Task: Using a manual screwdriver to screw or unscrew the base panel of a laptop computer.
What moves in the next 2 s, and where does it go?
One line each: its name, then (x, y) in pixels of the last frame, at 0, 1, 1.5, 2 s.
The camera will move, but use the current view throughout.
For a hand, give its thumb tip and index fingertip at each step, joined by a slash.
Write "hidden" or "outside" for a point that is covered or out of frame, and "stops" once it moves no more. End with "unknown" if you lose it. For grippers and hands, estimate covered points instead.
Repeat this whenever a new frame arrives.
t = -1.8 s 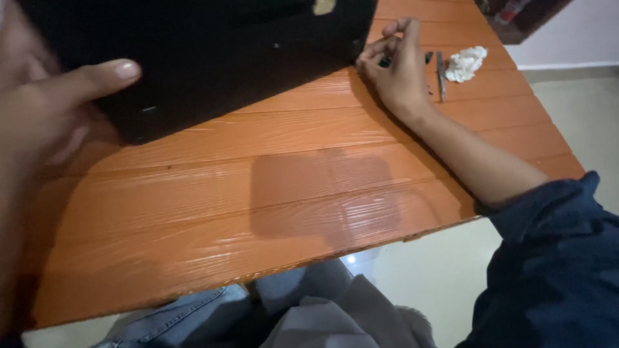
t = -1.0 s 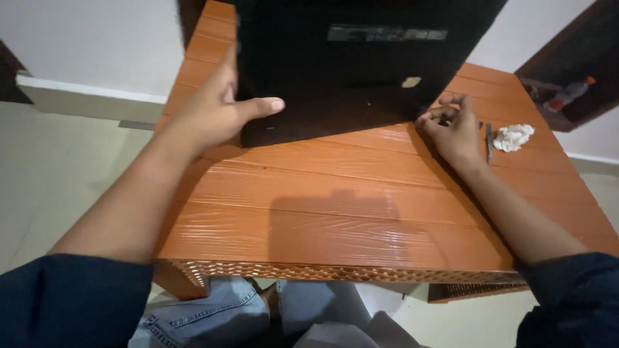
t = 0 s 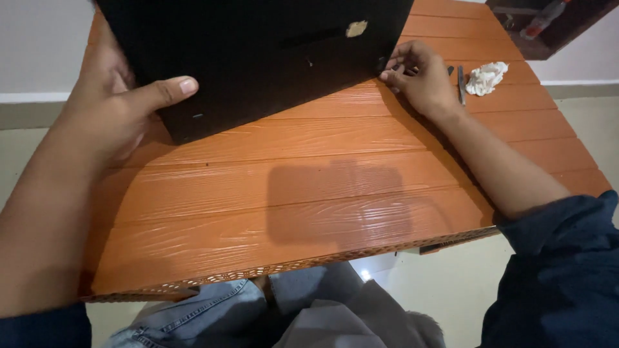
left hand: (197, 86)/outside (200, 89)/(156, 0) (196, 88)/(154, 1) (196, 91)/(161, 5)

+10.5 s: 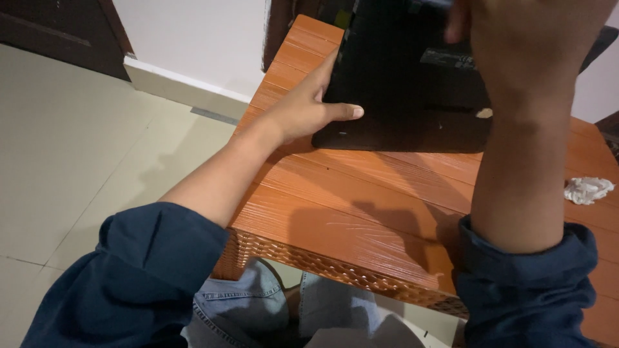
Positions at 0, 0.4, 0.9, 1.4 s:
right hand: (567, 84)/(560, 97) (549, 84)/(542, 98) (518, 95)/(510, 108) (489, 104)/(481, 117)

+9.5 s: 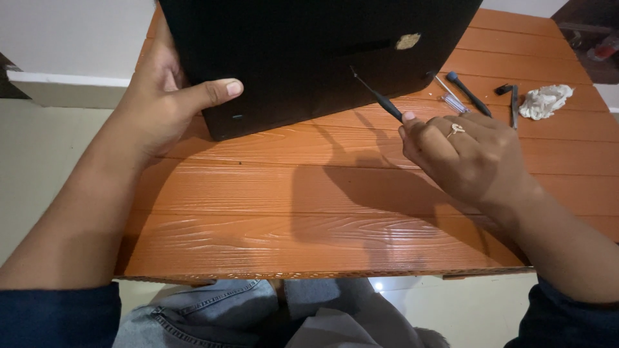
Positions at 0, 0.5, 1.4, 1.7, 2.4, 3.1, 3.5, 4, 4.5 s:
black laptop: (316, 46) (317, 46) (317, 44) (320, 45) (328, 33) (326, 34) (328, 33) (329, 32) (323, 37)
right hand: (411, 118)/(443, 154) (409, 119)/(436, 148) (395, 100)/(419, 132) (389, 108)/(425, 142) (393, 103)/(431, 135) (375, 117)/(418, 135) (390, 112)/(426, 124) (418, 103)/(430, 117) (412, 116)/(422, 124)

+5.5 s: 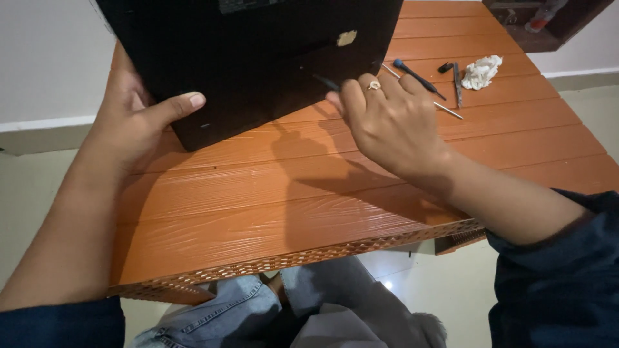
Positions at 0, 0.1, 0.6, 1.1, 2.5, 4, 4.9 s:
black precision screwdriver: (329, 84) (328, 86) (329, 85) (327, 81) (329, 77) (339, 83) (341, 84)
left hand: (205, 99)/(163, 21) (204, 99)/(162, 20) (205, 96)/(164, 19) (208, 101)/(176, 35) (209, 97)/(177, 27) (213, 98)/(186, 39) (211, 97)/(192, 54)
right hand: (326, 97)/(361, 108) (336, 96)/(356, 100) (320, 96)/(364, 104) (334, 91)/(366, 107) (336, 68)/(348, 87) (330, 94)/(348, 79) (334, 84)/(348, 82)

